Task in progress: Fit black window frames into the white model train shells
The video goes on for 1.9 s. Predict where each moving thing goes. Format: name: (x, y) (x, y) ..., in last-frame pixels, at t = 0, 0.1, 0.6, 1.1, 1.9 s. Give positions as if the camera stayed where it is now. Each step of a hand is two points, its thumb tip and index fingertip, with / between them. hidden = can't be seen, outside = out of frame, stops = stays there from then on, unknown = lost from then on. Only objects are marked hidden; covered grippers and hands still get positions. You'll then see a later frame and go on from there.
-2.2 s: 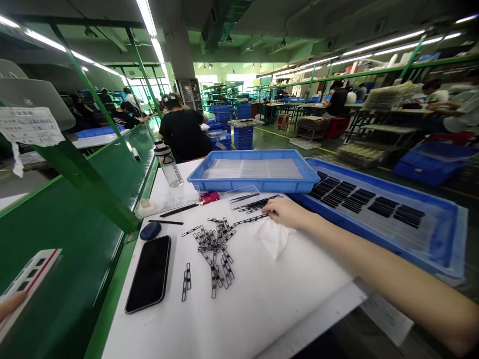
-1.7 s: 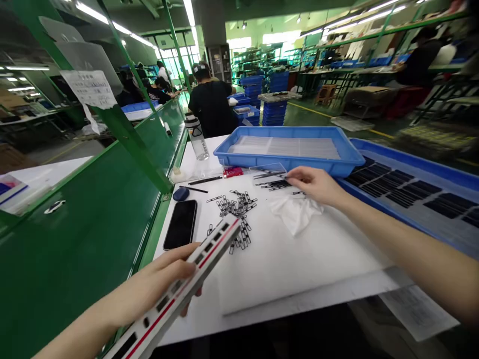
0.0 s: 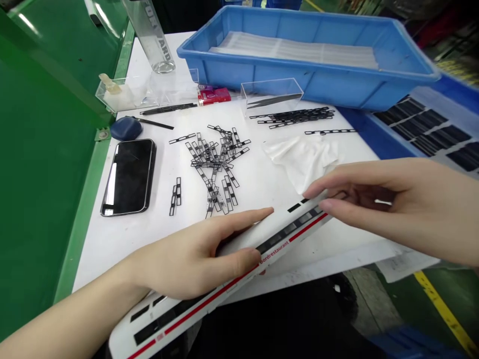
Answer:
white model train shell with red stripe: (238, 265) (237, 267) (281, 250) (283, 253) (295, 254)
long black window frame: hidden (300, 223) (320, 198) (307, 196) (316, 217)
left hand: (267, 252)/(284, 213) (267, 254)/(280, 211) (286, 255)/(284, 197) (291, 263)/(283, 197) (282, 263)/(279, 199)

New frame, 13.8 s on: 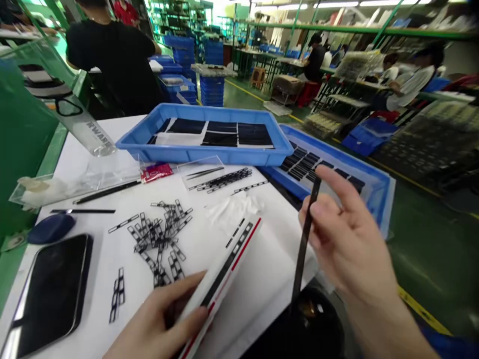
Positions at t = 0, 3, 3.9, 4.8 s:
white model train shell with red stripe: hidden (248, 325) (240, 340) (227, 340)
long solid black window strip: (305, 239) (257, 310) (250, 320) (240, 310)
right hand: (309, 205)/(318, 171) (272, 278)/(273, 243) (253, 309)/(258, 276) (231, 319)/(231, 288)

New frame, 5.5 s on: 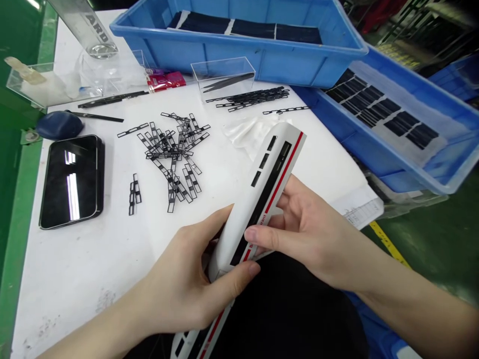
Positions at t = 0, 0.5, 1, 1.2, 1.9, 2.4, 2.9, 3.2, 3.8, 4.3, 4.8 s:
white model train shell with red stripe: (239, 239) (239, 232) (239, 225) (233, 227) (233, 230) (240, 244) (249, 251) (251, 261) (250, 263) (247, 270) (260, 260)
long solid black window strip: (259, 207) (251, 190) (238, 197) (228, 200) (222, 205) (225, 231) (238, 241) (242, 253) (245, 261) (240, 266) (259, 254)
left hand: (257, 267)/(267, 216) (255, 268)/(262, 206) (243, 234)/(252, 193) (235, 226)/(249, 197) (235, 230)/(242, 207) (232, 226)/(237, 201) (243, 242)/(250, 203) (233, 230)/(245, 209) (238, 231)/(249, 205) (239, 225)/(252, 220) (255, 256)/(256, 210)
right hand: (243, 232)/(245, 193) (241, 228)/(232, 198) (246, 227)/(232, 241) (243, 230)/(239, 254) (244, 245)/(253, 279) (240, 251)/(228, 259) (251, 265)/(234, 269) (256, 269)/(231, 261) (255, 277)/(236, 258) (257, 298)/(255, 317) (268, 261)/(242, 227)

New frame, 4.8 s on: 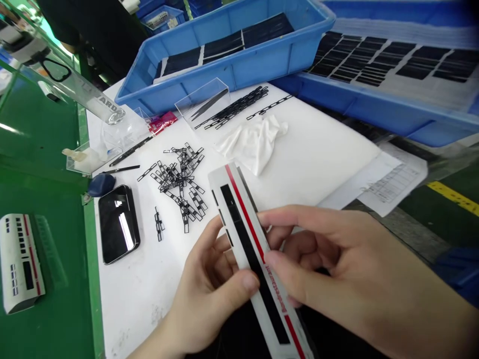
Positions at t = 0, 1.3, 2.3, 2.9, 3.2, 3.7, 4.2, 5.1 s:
white model train shell with red stripe: (254, 264) (257, 249) (245, 221) (238, 207) (231, 222) (231, 220) (229, 203) (242, 194)
long solid black window strip: (252, 259) (251, 212) hidden hidden hidden hidden hidden hidden
short black window frame: hidden hidden hidden hidden hidden (165, 179) (215, 231) (218, 234)
left hand: (249, 261)/(247, 218) (266, 259)/(263, 223) (152, 248)/(227, 236) (218, 245)/(224, 214) (220, 282)/(227, 216) (222, 294)/(230, 218) (220, 259)/(217, 211) (221, 249)/(220, 210)
right hand: (261, 264)/(233, 238) (260, 248)/(252, 229) unknown

